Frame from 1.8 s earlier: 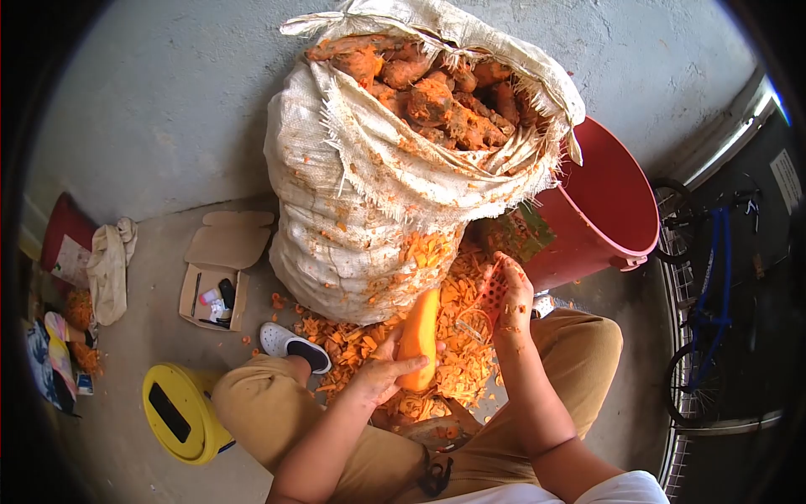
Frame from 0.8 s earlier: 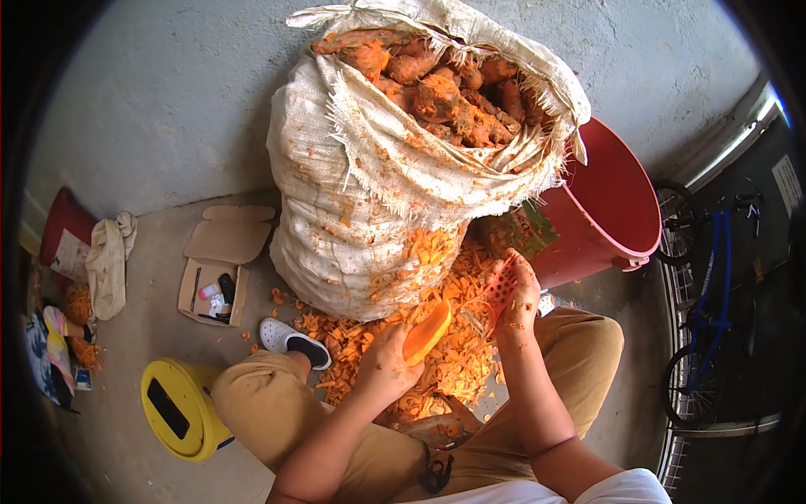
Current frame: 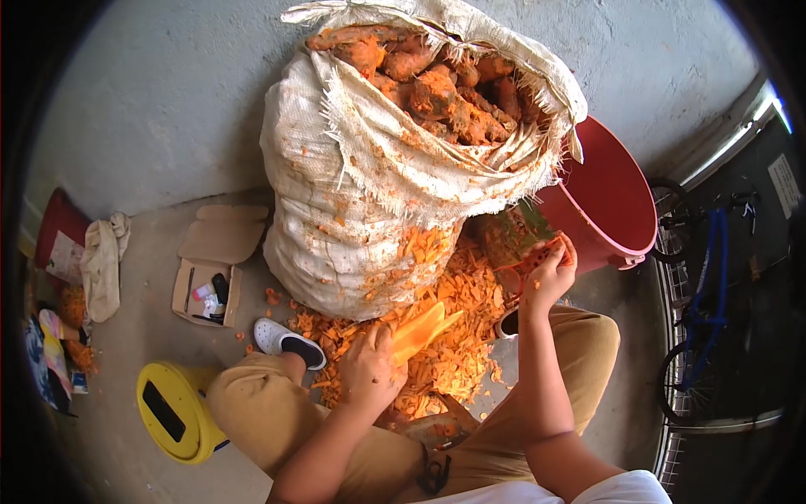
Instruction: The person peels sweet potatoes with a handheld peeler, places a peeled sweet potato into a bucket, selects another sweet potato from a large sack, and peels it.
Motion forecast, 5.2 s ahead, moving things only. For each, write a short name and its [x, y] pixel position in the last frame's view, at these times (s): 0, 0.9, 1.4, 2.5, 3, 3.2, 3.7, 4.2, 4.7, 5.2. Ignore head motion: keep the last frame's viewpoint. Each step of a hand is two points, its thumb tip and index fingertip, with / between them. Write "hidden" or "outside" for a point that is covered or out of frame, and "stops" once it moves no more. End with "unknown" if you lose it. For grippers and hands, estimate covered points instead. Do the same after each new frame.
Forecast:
red handheld peeler: [530, 265] [486, 310] [434, 350] [415, 357] [440, 360] [456, 349] [445, 368] [452, 363] [467, 362] [418, 327]
peeled orange sweet potato: [414, 334] [377, 320] [366, 335] [354, 334] [368, 333] [386, 332] [402, 356] [406, 330] [384, 357] [405, 368]
left hand: [400, 361]/[391, 327] [358, 307]/[388, 308] [372, 318]/[377, 320] [354, 318]/[366, 315] [373, 317]/[382, 322] [393, 333]/[385, 324] [410, 352]/[411, 354] [400, 360]/[395, 293] [394, 338]/[391, 319] [429, 377]/[420, 332]
right hand: [561, 243]/[559, 234] [503, 270]/[493, 268] [409, 354]/[425, 321] [392, 367]/[413, 320] [431, 331]/[431, 320] [456, 315]/[449, 311] [427, 374]/[416, 354] [431, 368]/[431, 342] [476, 324]/[463, 324] [437, 262]/[420, 255]

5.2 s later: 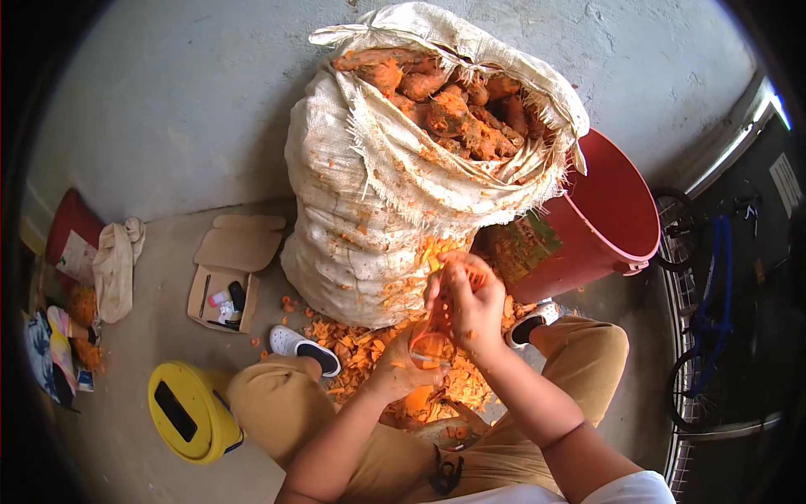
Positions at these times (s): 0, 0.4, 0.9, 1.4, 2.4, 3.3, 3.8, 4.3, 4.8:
red handheld peeler: [438, 320] [451, 302] [460, 298] [499, 255] hidden hidden hidden hidden hidden
peeled orange sweet potato: [423, 364] [416, 361] [416, 376] [423, 379] [431, 339] [590, 219] [565, 212] stops
left hand: [446, 371]/[438, 329] [440, 363]/[435, 329] [428, 371]/[440, 352] [440, 380]/[450, 363] [492, 327]/[477, 305] [646, 216]/[646, 208] [599, 193]/[605, 183] [449, 309]/[451, 293] [449, 316]/[440, 296]
right hand: [455, 262]/[440, 256] [470, 238]/[455, 239] [488, 233]/[472, 231] [533, 209]/[518, 209] [480, 285]/[480, 280] [489, 325]/[476, 319] [509, 329]/[499, 323] [499, 346]/[490, 343] [498, 341]/[490, 339]

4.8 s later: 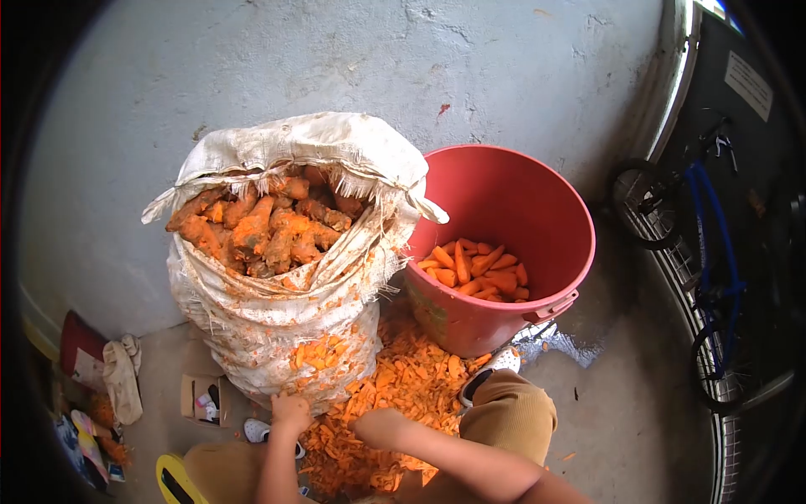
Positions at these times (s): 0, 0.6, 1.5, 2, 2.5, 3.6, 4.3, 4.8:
tapered orange-brown sweet potato: [290, 186] [290, 186] [290, 186] [290, 186] [290, 186] [282, 184] [281, 180] [294, 212]
left hand: [325, 412]/[319, 394] [305, 329]/[290, 292] [343, 276]/[337, 255] [344, 278]/[343, 278] [342, 268]/[336, 270] [278, 189]/[268, 181] [273, 163]/[260, 171] [283, 229]/[275, 209]

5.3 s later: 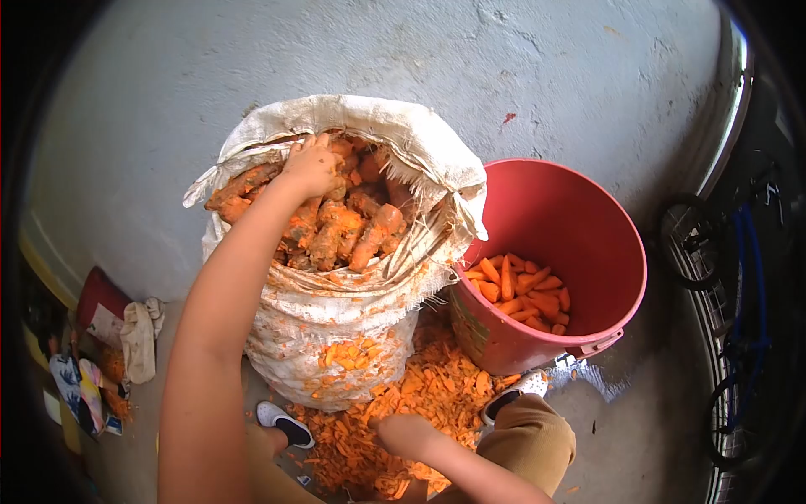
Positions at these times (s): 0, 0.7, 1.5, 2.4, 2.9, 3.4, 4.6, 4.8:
red handheld peeler: hidden hidden [426, 385] [330, 389] [396, 373] [321, 391] [338, 387] [362, 382]
tapered orange-brown sweet potato: [375, 236] [376, 234] [340, 369] [317, 401] [313, 400] [306, 408] [307, 409] [314, 412]
left hand: [342, 187]/[337, 162] [369, 263]/[351, 241] [315, 376]/[326, 380] [311, 418]/[300, 398] [299, 417]/[290, 402] [297, 423]/[287, 405] [292, 424]/[280, 410] [301, 428]/[289, 413]
right hand: [377, 438]/[380, 430] [380, 438]/[386, 430] [424, 356]/[419, 354] [348, 370]/[351, 354] [421, 358]/[426, 346] [337, 371]/[342, 358] [354, 370]/[359, 358] [379, 364]/[382, 354]

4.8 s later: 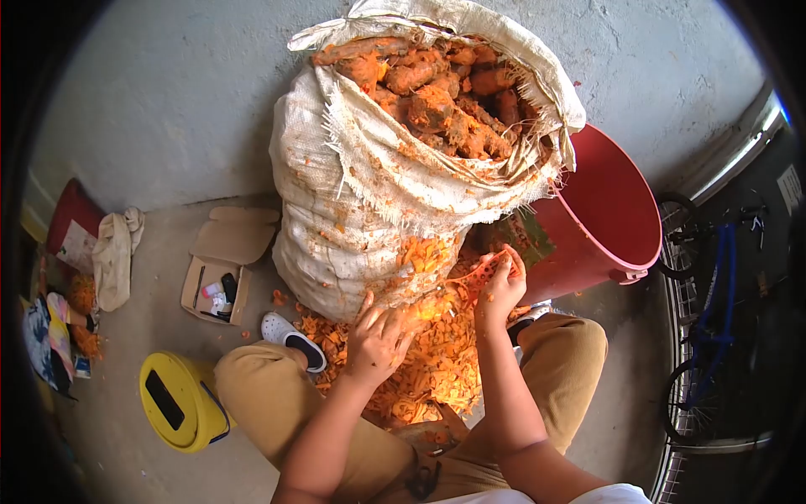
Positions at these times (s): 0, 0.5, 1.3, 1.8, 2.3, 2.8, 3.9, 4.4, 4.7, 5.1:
red handheld peeler: [480, 275] [527, 269] [523, 270] [448, 280] [439, 287] [505, 272] [526, 269] [438, 286] [458, 279] [473, 282]
tapered orange-brown sweet potato: [418, 311] [394, 305] [388, 302] [402, 309] [396, 320] [408, 311] [385, 302] [391, 317] [408, 310] [419, 310]
left hand: [410, 330]/[402, 311] [380, 326]/[370, 307] [373, 324]/[362, 304] [387, 329]/[381, 311] [398, 333]/[390, 312] [392, 334]/[383, 314] [371, 322]/[355, 302] [386, 333]/[377, 310] [391, 334]/[383, 313] [399, 331]/[394, 310]
right hand: [508, 255]/[505, 247] [561, 243]/[558, 236] [555, 253]/[554, 245] [478, 255]/[477, 246] [470, 260]/[469, 250] [540, 254]/[539, 245] [560, 244]/[556, 239] [470, 260]/[472, 247] [489, 257]/[489, 247] [505, 259]/[502, 253]

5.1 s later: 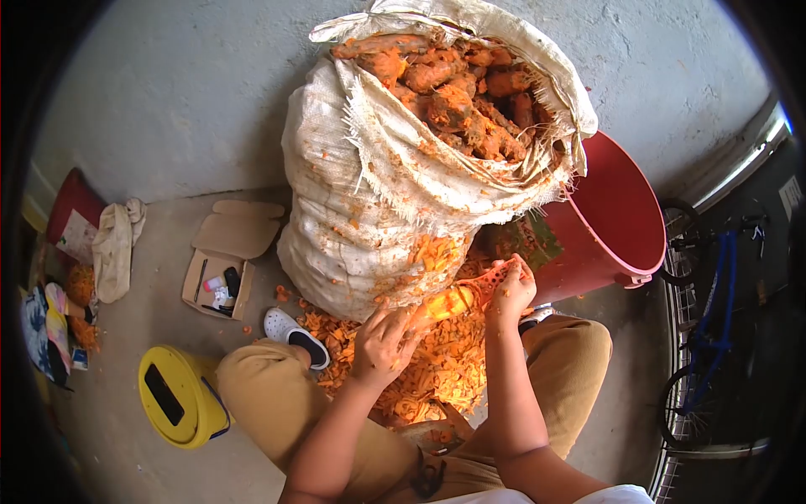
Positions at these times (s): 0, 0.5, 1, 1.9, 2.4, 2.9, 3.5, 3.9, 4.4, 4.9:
red handheld peeler: [486, 282] [495, 279] [537, 286] [452, 315] [461, 291] [466, 297] [474, 288] [432, 313] [440, 313] [447, 306]
tapered orange-brown sweet potato: [436, 309] [444, 312] [406, 296] [406, 313] [419, 331] [422, 337] [431, 338] [416, 340] [417, 343] [422, 339]
left hand: [415, 330]/[411, 308] [417, 333]/[413, 310] [381, 315]/[368, 294] [412, 322]/[413, 310] [424, 336]/[431, 321] [430, 344]/[435, 330] [437, 356]/[436, 352] [430, 359]/[427, 344] stops
right hand: [518, 260]/[514, 254] [526, 254]/[523, 247] [570, 265]/[566, 261] [445, 304]/[442, 301] [481, 254]/[477, 249] [492, 260]/[489, 254] [507, 254]/[502, 251] [451, 273]/[449, 266] [461, 267]/[458, 259] [474, 258]/[467, 255]

